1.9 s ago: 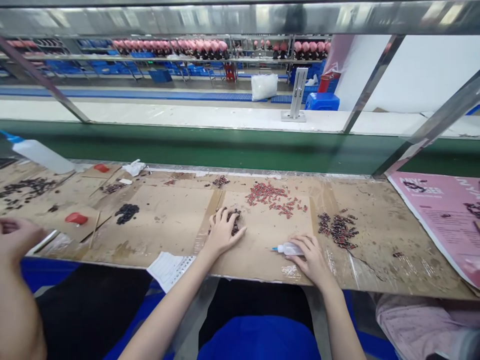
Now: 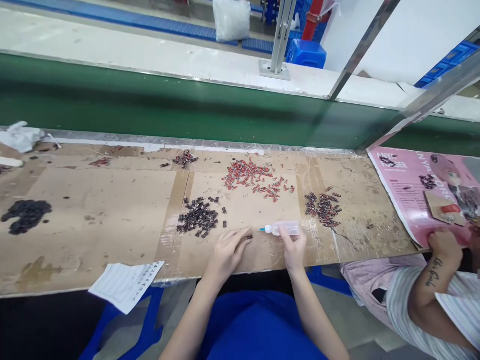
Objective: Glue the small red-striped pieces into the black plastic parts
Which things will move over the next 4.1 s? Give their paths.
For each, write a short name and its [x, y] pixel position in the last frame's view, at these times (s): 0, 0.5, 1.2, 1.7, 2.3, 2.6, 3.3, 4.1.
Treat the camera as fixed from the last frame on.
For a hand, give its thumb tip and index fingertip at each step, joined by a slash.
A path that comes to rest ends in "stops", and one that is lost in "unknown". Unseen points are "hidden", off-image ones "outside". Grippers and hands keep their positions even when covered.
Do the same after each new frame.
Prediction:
small glue bottle with blue nozzle: [283, 229] [275, 232] [272, 231] [272, 231] [280, 228] stops
small black plastic part: [248, 237] [248, 235] [248, 235] [248, 235] [250, 234] [245, 233] [237, 226] [247, 230]
small red-striped piece: hidden hidden hidden hidden hidden hidden [278, 197] [248, 229]
left hand: [246, 238]/[251, 228] [245, 239]/[245, 221] [245, 237]/[243, 220] [245, 237]/[243, 220] [245, 237]/[244, 224] [238, 235]/[237, 227] [236, 227]/[234, 227] [243, 234]/[250, 230]
right hand: [279, 225]/[279, 226] [271, 229]/[272, 235] [270, 228]/[270, 233] [271, 229]/[271, 235] [276, 226]/[275, 228] [282, 224]/[290, 216] [281, 196]/[278, 193] [251, 229]/[249, 228]

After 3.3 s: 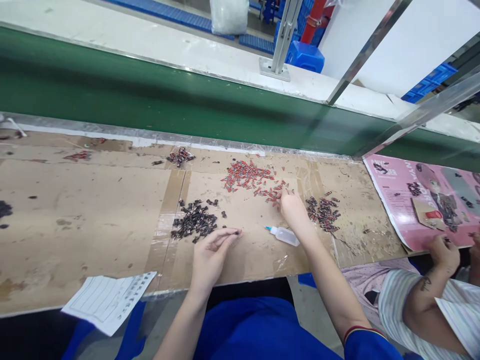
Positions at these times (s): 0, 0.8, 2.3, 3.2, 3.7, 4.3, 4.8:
small glue bottle with blue nozzle: [284, 236] [284, 236] [284, 236] [286, 233] [287, 233] [275, 229] [276, 228]
small black plastic part: [239, 232] [253, 238] [250, 245] [166, 210] stops
small red-striped piece: [279, 201] [255, 238] [252, 244] [166, 210] stops
left hand: [238, 233]/[235, 233] [247, 242]/[254, 238] [251, 248]/[250, 247] [224, 217]/[227, 215] [245, 231]/[249, 233] stops
right hand: [280, 199]/[277, 196] [257, 238]/[255, 236] [253, 244]/[247, 243] [281, 238]/[280, 225] [286, 232]/[283, 228] [273, 223]/[273, 230] [275, 222]/[274, 230]

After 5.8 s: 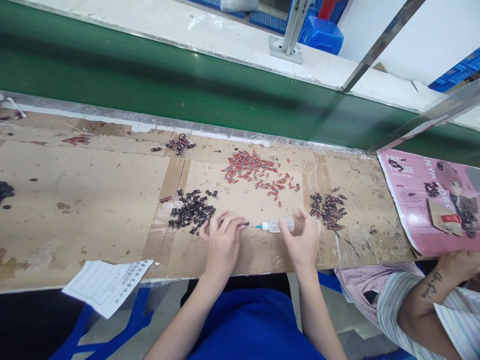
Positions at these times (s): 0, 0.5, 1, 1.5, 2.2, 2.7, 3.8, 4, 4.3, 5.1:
small glue bottle with blue nozzle: [278, 226] [274, 223] [274, 223] [274, 223] [274, 223] [284, 217] [275, 227] [273, 227] stops
small black plastic part: [246, 223] [243, 219] [246, 219] [247, 220] [181, 201] hidden hidden hidden hidden hidden
small red-striped piece: hidden [278, 200] [253, 217] [249, 219] [183, 201] hidden hidden hidden hidden hidden
left hand: [240, 223]/[246, 225] [237, 222]/[243, 221] [239, 221]/[245, 220] [241, 223]/[246, 221] [180, 205]/[182, 204] [215, 213]/[214, 214] [236, 227]/[243, 225] stops
right hand: [282, 219]/[295, 210] [280, 200]/[278, 205] [253, 220]/[249, 216] [249, 223]/[245, 223] [262, 221]/[265, 208] [278, 222]/[279, 211] [272, 221]/[273, 229] [269, 222]/[269, 228] stops

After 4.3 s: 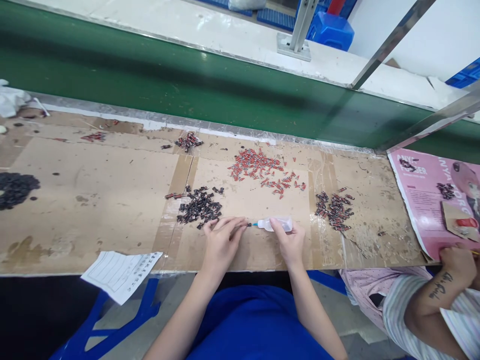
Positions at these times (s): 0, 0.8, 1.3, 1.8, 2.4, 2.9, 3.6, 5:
small glue bottle with blue nozzle: [275, 225] [275, 225] [285, 223] [285, 223] [285, 223] [285, 223] [285, 223] [309, 223]
small red-striped piece: hidden hidden hidden [282, 196] [256, 215] [258, 220] [248, 231] hidden
left hand: [242, 225]/[246, 222] [242, 225]/[246, 224] [241, 225]/[248, 222] [245, 224]/[250, 225] [252, 224]/[255, 219] [256, 228]/[257, 223] [240, 233]/[241, 232] [188, 186]/[189, 192]
right hand: [271, 219]/[271, 226] [271, 219]/[272, 227] [287, 216]/[300, 206] [282, 199]/[282, 199] [256, 215]/[256, 214] [257, 221]/[259, 218] [246, 234]/[248, 217] [306, 222]/[306, 215]

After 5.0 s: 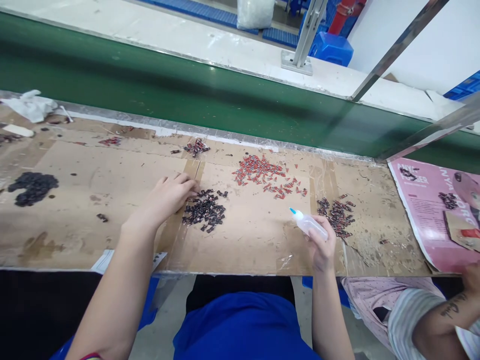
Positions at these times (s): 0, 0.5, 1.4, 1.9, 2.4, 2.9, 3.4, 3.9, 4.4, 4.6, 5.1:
small glue bottle with blue nozzle: [310, 226] [289, 226] [280, 230] [280, 228] [287, 230] [279, 232] stops
small black plastic part: hidden [252, 230] [253, 229] [253, 229] [249, 228] [243, 223] [243, 221] [250, 222] [262, 218] [261, 219] [261, 225]
small red-striped piece: hidden hidden hidden hidden hidden hidden [283, 197] [284, 199] [266, 214] [264, 217] [263, 223]
left hand: [194, 189]/[194, 195] [245, 228]/[250, 230] [247, 227]/[250, 232] [246, 227]/[250, 232] [244, 225]/[247, 229] [239, 226]/[241, 224] [238, 225]/[243, 224] [247, 224]/[250, 225] [261, 222]/[262, 220] [260, 224]/[261, 222] [259, 229]/[260, 226]
right hand: [307, 227]/[307, 220] [287, 221]/[286, 229] [276, 226]/[275, 231] [277, 225]/[275, 232] [281, 227]/[289, 220] [273, 192]/[274, 196] [279, 197]/[277, 201] [280, 196]/[284, 200] [268, 213]/[269, 216] [264, 215]/[266, 220] [264, 221]/[267, 226]

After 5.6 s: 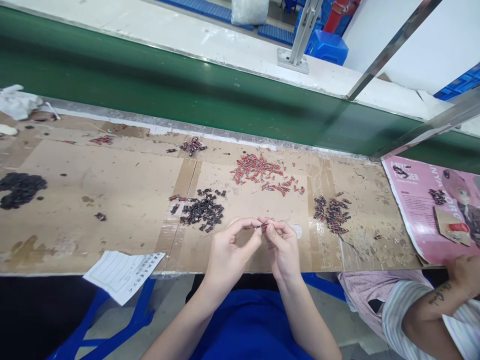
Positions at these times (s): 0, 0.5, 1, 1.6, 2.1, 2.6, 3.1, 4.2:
small glue bottle with blue nozzle: [296, 231] [296, 231] [285, 232] [289, 229] [300, 223] [280, 227] stops
small black plastic part: [263, 227] [249, 224] [173, 198] hidden hidden hidden hidden hidden
small red-striped piece: [265, 226] [251, 223] [175, 198] hidden hidden hidden hidden hidden
small black plastic part: hidden hidden hidden hidden [237, 217] [250, 227] stops
left hand: [259, 230]/[262, 226] [248, 226]/[246, 225] [170, 198]/[172, 198] [190, 196]/[195, 199] [228, 217]/[234, 219] [246, 229]/[252, 219] stops
right hand: [266, 225]/[269, 227] [261, 225]/[261, 215] [274, 239]/[278, 216] [283, 236]/[285, 223] [297, 220]/[297, 218] [276, 223]/[274, 226] stops

